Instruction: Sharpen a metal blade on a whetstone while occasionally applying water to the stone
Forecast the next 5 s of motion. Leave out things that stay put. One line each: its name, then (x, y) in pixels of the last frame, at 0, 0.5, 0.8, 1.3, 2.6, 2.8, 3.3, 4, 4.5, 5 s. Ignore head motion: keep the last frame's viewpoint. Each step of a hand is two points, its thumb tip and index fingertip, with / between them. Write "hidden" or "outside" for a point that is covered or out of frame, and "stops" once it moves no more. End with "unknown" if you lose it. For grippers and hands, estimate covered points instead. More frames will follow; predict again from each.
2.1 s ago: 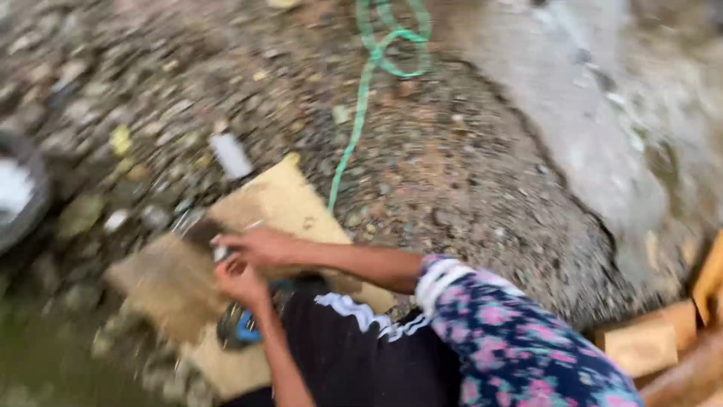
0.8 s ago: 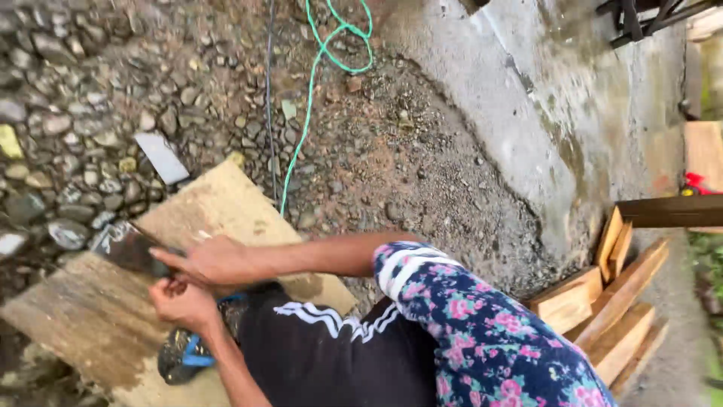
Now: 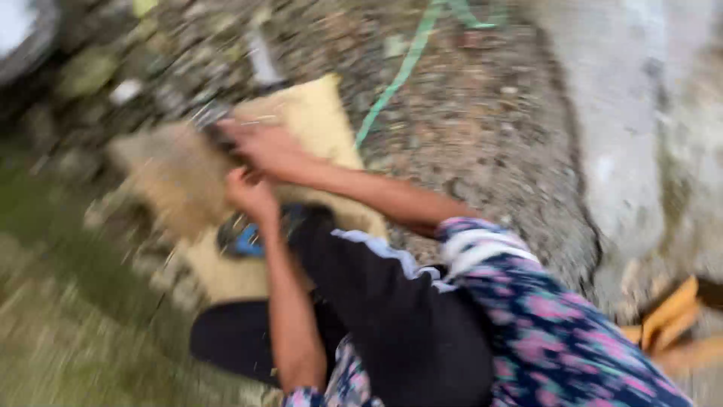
flat metal plane blade: (226, 138) (234, 137) (235, 134) (246, 148) (263, 161) (231, 129) (233, 141) (237, 154) (246, 148) (255, 141)
left hand: (261, 172)/(245, 169) (269, 174)/(255, 176) (265, 173)/(254, 179) (263, 174)/(255, 185) (266, 171)/(255, 178) (271, 172)/(258, 180) (274, 173)/(255, 174) (250, 172)/(241, 174) (249, 176)/(240, 176) (254, 164)/(244, 169)
right hand: (244, 159)/(228, 142) (243, 155)/(226, 129) (243, 150)/(225, 126) (242, 159)/(226, 133) (249, 164)/(239, 146) (228, 140)/(219, 111) (250, 166)/(249, 160) (240, 152)/(227, 143) (239, 179)/(229, 143) (243, 155)/(225, 128)

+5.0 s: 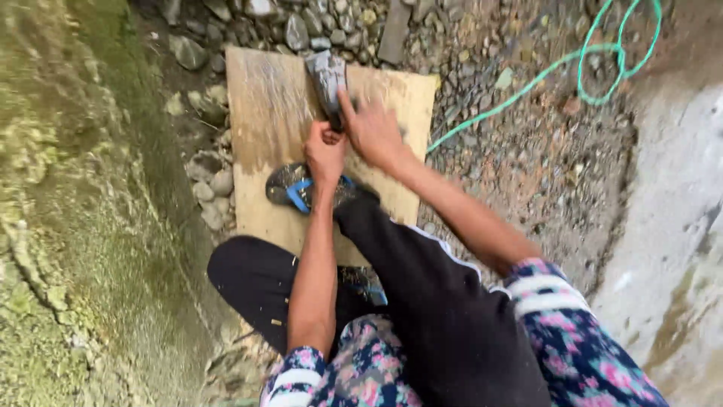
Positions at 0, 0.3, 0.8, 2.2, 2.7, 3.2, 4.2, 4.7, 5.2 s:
flat metal plane blade: (359, 115) (359, 127) (346, 64) (344, 104) (386, 120) (383, 119) (354, 119) (353, 113) (361, 91)
right hand: (342, 123)/(339, 92) (352, 134)/(345, 105) (346, 77)/(337, 56) (336, 111)/(337, 87) (380, 102)/(369, 112) (376, 96)/(364, 121) (346, 125)/(343, 99) (347, 124)/(346, 100) (368, 99)/(361, 71)

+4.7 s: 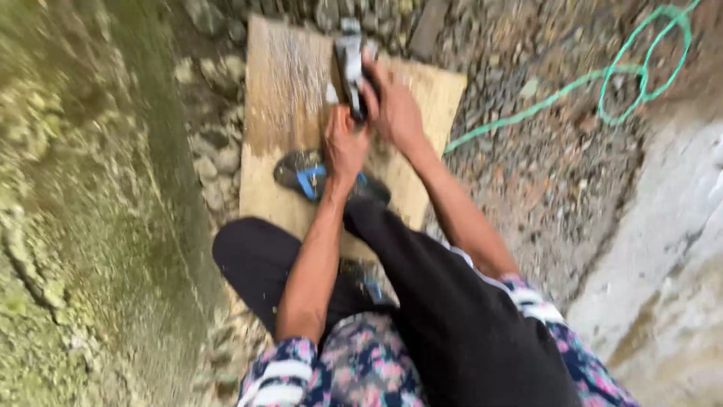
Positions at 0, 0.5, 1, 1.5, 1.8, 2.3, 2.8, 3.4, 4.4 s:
flat metal plane blade: (371, 81) (385, 58) (369, 87) (364, 104) (363, 97) (366, 104) (372, 95) (373, 28) (370, 81)
right hand: (363, 92)/(365, 65) (391, 68)/(387, 35) (360, 106)/(364, 68) (361, 113)/(360, 75) (358, 107)/(357, 69) (360, 116)/(358, 78) (366, 109)/(362, 74) (388, 34)/(374, 16) (355, 89)/(359, 61)

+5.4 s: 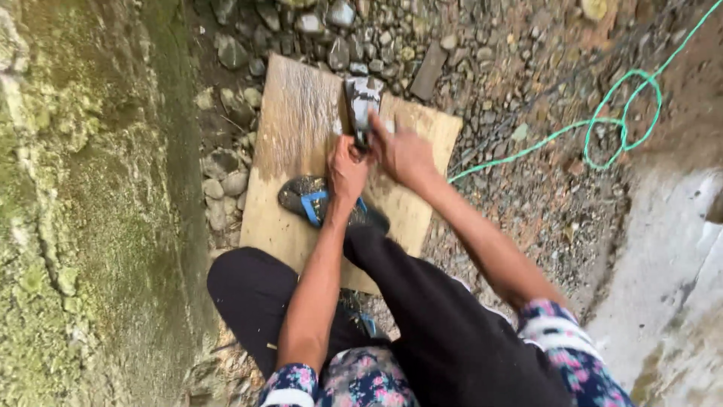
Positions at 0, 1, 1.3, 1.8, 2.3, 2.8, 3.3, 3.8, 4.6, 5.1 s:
flat metal plane blade: (382, 131) (382, 130) (378, 140) (374, 113) (380, 124) (388, 83) (378, 111) (380, 134) (389, 71) (376, 79)
right hand: (370, 141)/(368, 109) (379, 132)/(374, 102) (380, 141)/(370, 112) (378, 117)/(370, 98) (367, 130)/(366, 110) (388, 94)/(385, 72) (370, 126)/(371, 95) (373, 137)/(372, 106) (398, 79)/(392, 68) (374, 87)/(380, 56)

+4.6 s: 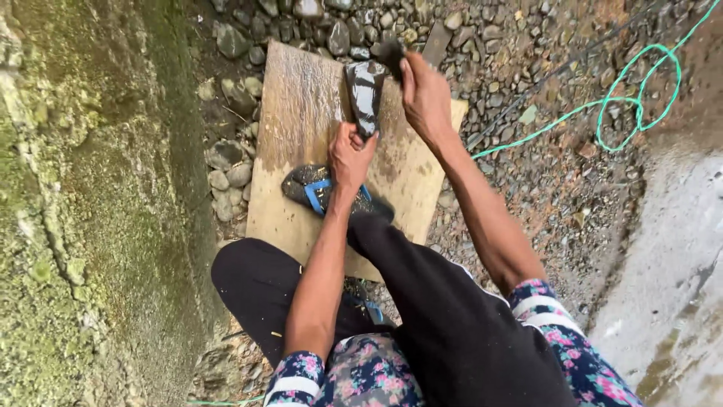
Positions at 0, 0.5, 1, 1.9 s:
flat metal plane blade: (393, 59) (380, 68) (382, 125) outside
left hand: (377, 137)/(359, 136) (376, 139)/(358, 138) (374, 141)/(360, 137) outside/(656, 236)
right hand: (402, 67)/(396, 56) (378, 76)/(383, 44) (381, 130)/(368, 110) outside

